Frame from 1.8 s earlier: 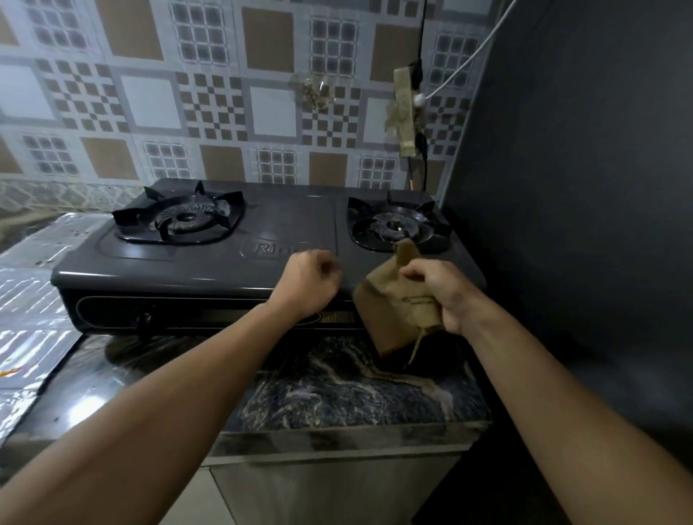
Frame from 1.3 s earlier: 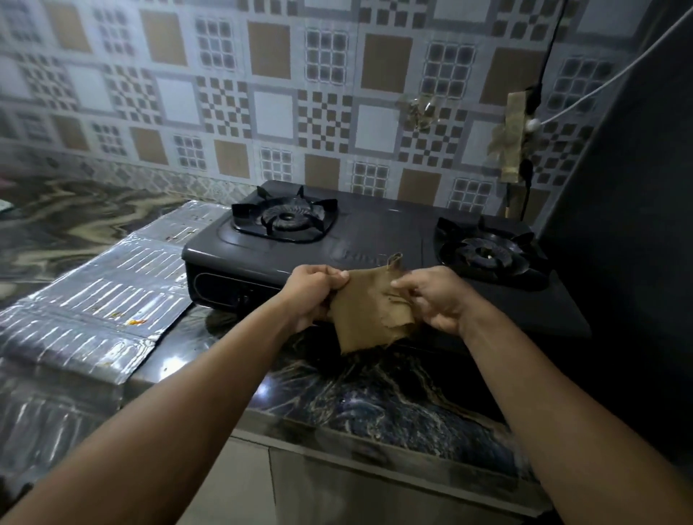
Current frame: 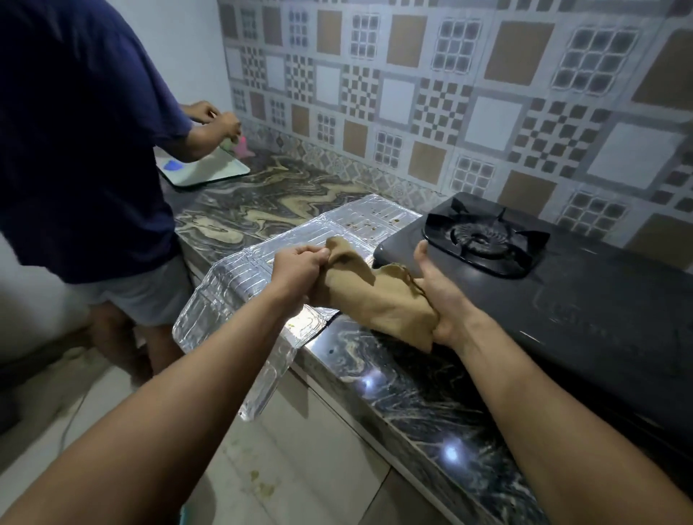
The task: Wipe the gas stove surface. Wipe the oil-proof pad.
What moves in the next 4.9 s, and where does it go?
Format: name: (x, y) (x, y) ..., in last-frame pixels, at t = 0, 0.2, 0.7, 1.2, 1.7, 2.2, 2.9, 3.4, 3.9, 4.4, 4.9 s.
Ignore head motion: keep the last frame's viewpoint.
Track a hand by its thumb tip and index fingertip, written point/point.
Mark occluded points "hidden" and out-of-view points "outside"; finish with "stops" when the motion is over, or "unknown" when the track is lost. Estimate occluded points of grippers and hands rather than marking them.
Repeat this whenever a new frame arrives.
brown cleaning cloth: (376, 297) (352, 289) (308, 277) (285, 261) (321, 254) (306, 289) (261, 314) (241, 323) (231, 301) (227, 282) (196, 326)
silver foil oil-proof pad: (284, 265) (284, 265) (284, 265) (284, 265) (308, 277) (301, 280) (305, 277) (307, 274) stops
left hand: (328, 254)/(329, 256) (318, 263)/(311, 263) (299, 259)/(304, 268) (275, 246)/(285, 246) (205, 314)/(208, 325) (179, 353)/(194, 360) (153, 330)/(198, 325) (154, 326)/(200, 320) (153, 322)/(195, 318) (152, 319)/(196, 315) (126, 315)/(198, 306)
right hand: (409, 245)/(376, 278) (365, 264)/(356, 266) (318, 230)/(300, 250) (285, 233)/(279, 275) (320, 243)/(321, 242) (305, 280)/(302, 280) (265, 325)/(244, 326) (251, 329)/(224, 320) (240, 297)/(222, 292) (239, 284)/(227, 276) (214, 335)/(187, 329)

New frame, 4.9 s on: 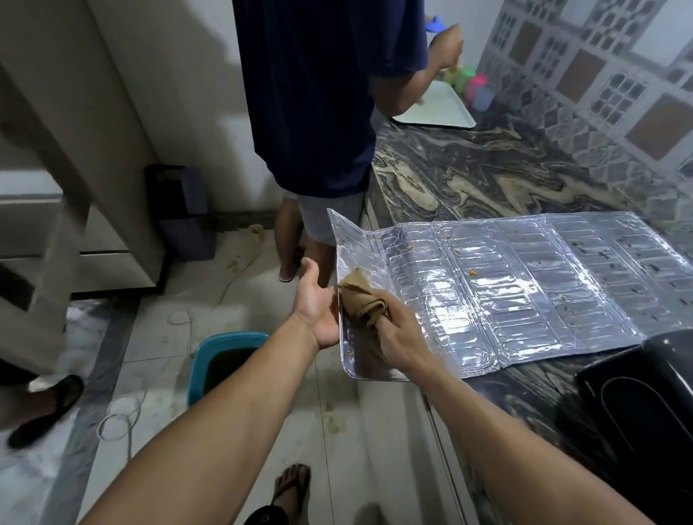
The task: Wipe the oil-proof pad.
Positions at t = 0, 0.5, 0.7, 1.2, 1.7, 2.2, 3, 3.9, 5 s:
brown cleaning cloth: (364, 300) (405, 318) (402, 284) (381, 378) (416, 331) (475, 309) (464, 270) (431, 231) (438, 220)
silver foil oil-proof pad: (504, 290) (506, 286) (505, 288) (508, 290) (509, 287) (515, 280) (494, 279) (498, 264) (495, 268)
left hand: (311, 254)/(374, 278) (303, 258)/(368, 275) (315, 272)/(373, 286) (314, 275)/(369, 289) (341, 274)/(385, 286) (339, 276)/(374, 291) (342, 260)/(355, 262) (339, 247)/(346, 253) (332, 245)/(327, 252)
right hand: (377, 320)/(354, 297) (425, 314)/(405, 305) (414, 302)/(404, 304) (391, 370)/(382, 383) (408, 306)/(412, 302) (486, 313)/(493, 302) (469, 276)/(471, 257) (440, 235)/(430, 227) (447, 224)/(440, 213)

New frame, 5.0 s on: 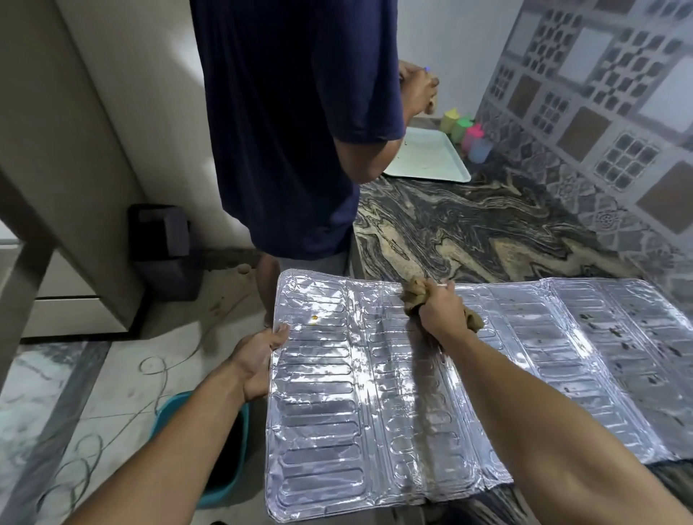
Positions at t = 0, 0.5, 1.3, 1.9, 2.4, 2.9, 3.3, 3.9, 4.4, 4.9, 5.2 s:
brown cleaning cloth: (422, 297) (378, 312) (376, 302) (352, 304) (336, 314) (300, 287) (381, 270) (308, 274) (315, 300) (424, 309) (402, 311)
silver foil oil-proof pad: (487, 368) (485, 374) (476, 372) (471, 367) (472, 371) (473, 369) (470, 372) (468, 370) (475, 367) (479, 368) (482, 375)
left hand: (291, 329)/(291, 329) (289, 310)/(315, 324) (286, 310)/(315, 324) (284, 306)/(311, 319) (288, 301)/(320, 315) (268, 287)/(318, 306) (277, 279)/(317, 295) (292, 285)/(318, 297) (300, 285)/(327, 298) (294, 317)/(298, 314) (286, 317)/(291, 314)
right hand: (432, 304)/(425, 287) (375, 310)/(364, 303) (376, 293)/(382, 291) (362, 292)/(348, 282) (343, 300)/(327, 290) (287, 271)/(291, 271) (389, 259)/(386, 257) (296, 256)/(292, 249) (323, 285)/(311, 268) (435, 297)/(430, 293) (417, 298)/(409, 289)

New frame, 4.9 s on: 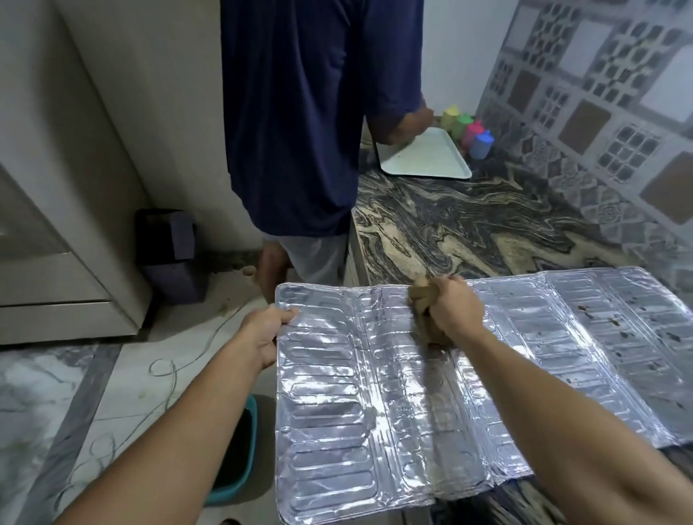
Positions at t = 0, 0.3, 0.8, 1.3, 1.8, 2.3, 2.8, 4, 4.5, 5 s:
brown cleaning cloth: (427, 305) (405, 308) (508, 347) (389, 341) (438, 335) (492, 390) (489, 397) (486, 374) (458, 375) (480, 362)
silver foil oil-proof pad: (482, 363) (486, 370) (466, 370) (455, 364) (458, 348) (452, 345) (472, 349) stops
left hand: (299, 315)/(303, 313) (291, 316)/(295, 312) (282, 317)/(284, 316) (279, 302)/(282, 301) (284, 304)/(283, 305) (287, 302)/(267, 298) (427, 399)/(423, 336) (427, 403)/(413, 327) (416, 408)/(407, 329) (415, 409)/(408, 328)
right hand: (437, 293)/(432, 290) (419, 295)/(410, 286) (531, 348)/(538, 340) (391, 345)/(399, 337) (443, 321)/(450, 316) (511, 372)/(506, 367) (507, 383)/(509, 376) (483, 392)/(487, 363) (453, 390)/(472, 361) (477, 374)/(472, 341)

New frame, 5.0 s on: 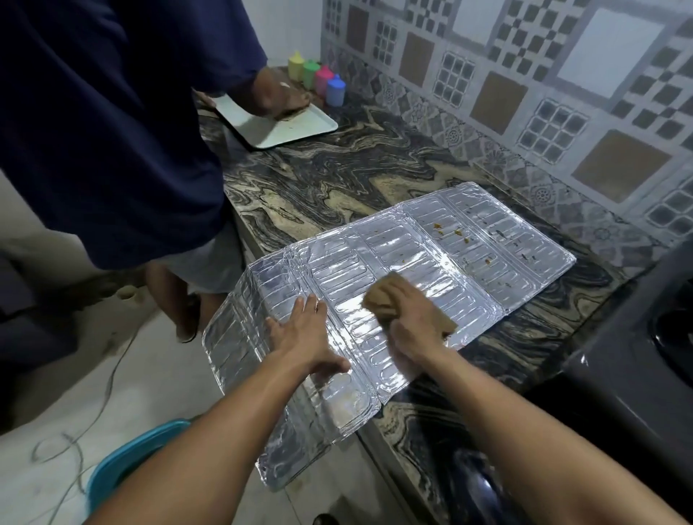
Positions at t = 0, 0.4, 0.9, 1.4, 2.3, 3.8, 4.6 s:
brown cleaning cloth: (392, 300) (409, 265) (356, 252) (311, 255) (293, 270) (381, 266) (462, 311)
left hand: (352, 365)/(322, 294) (353, 366)/(322, 294) (352, 366)/(320, 295) (351, 363)/(320, 294) (352, 364)/(321, 313) (352, 329)/(312, 277) (361, 361)/(333, 295)
right hand: (393, 311)/(381, 284) (408, 279)/(400, 255) (368, 264)/(345, 246) (323, 260)/(302, 241) (314, 273)/(285, 256) (369, 277)/(364, 254) (426, 292)/(461, 281)

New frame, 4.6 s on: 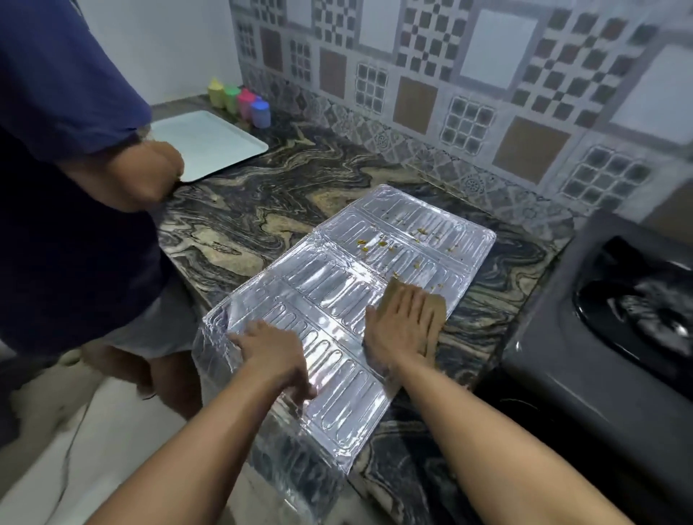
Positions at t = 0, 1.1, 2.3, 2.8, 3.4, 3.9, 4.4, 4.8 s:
brown cleaning cloth: (413, 315) (410, 313) (348, 258) (339, 251) (363, 242) (348, 239) (351, 270) (426, 319)
left hand: (318, 388)/(281, 323) (329, 336)/(296, 263) (324, 334)/(279, 266) (323, 337)/(278, 268) (324, 336)/(277, 267) (324, 334)/(278, 265) (325, 332)/(277, 266) (325, 337)/(275, 270)
right hand: (374, 302)/(408, 285) (362, 301)/(396, 279) (311, 256)/(319, 238) (308, 246)/(317, 229) (347, 241)/(346, 240) (337, 225)/(337, 226) (324, 275)/(326, 251) (394, 319)/(404, 292)

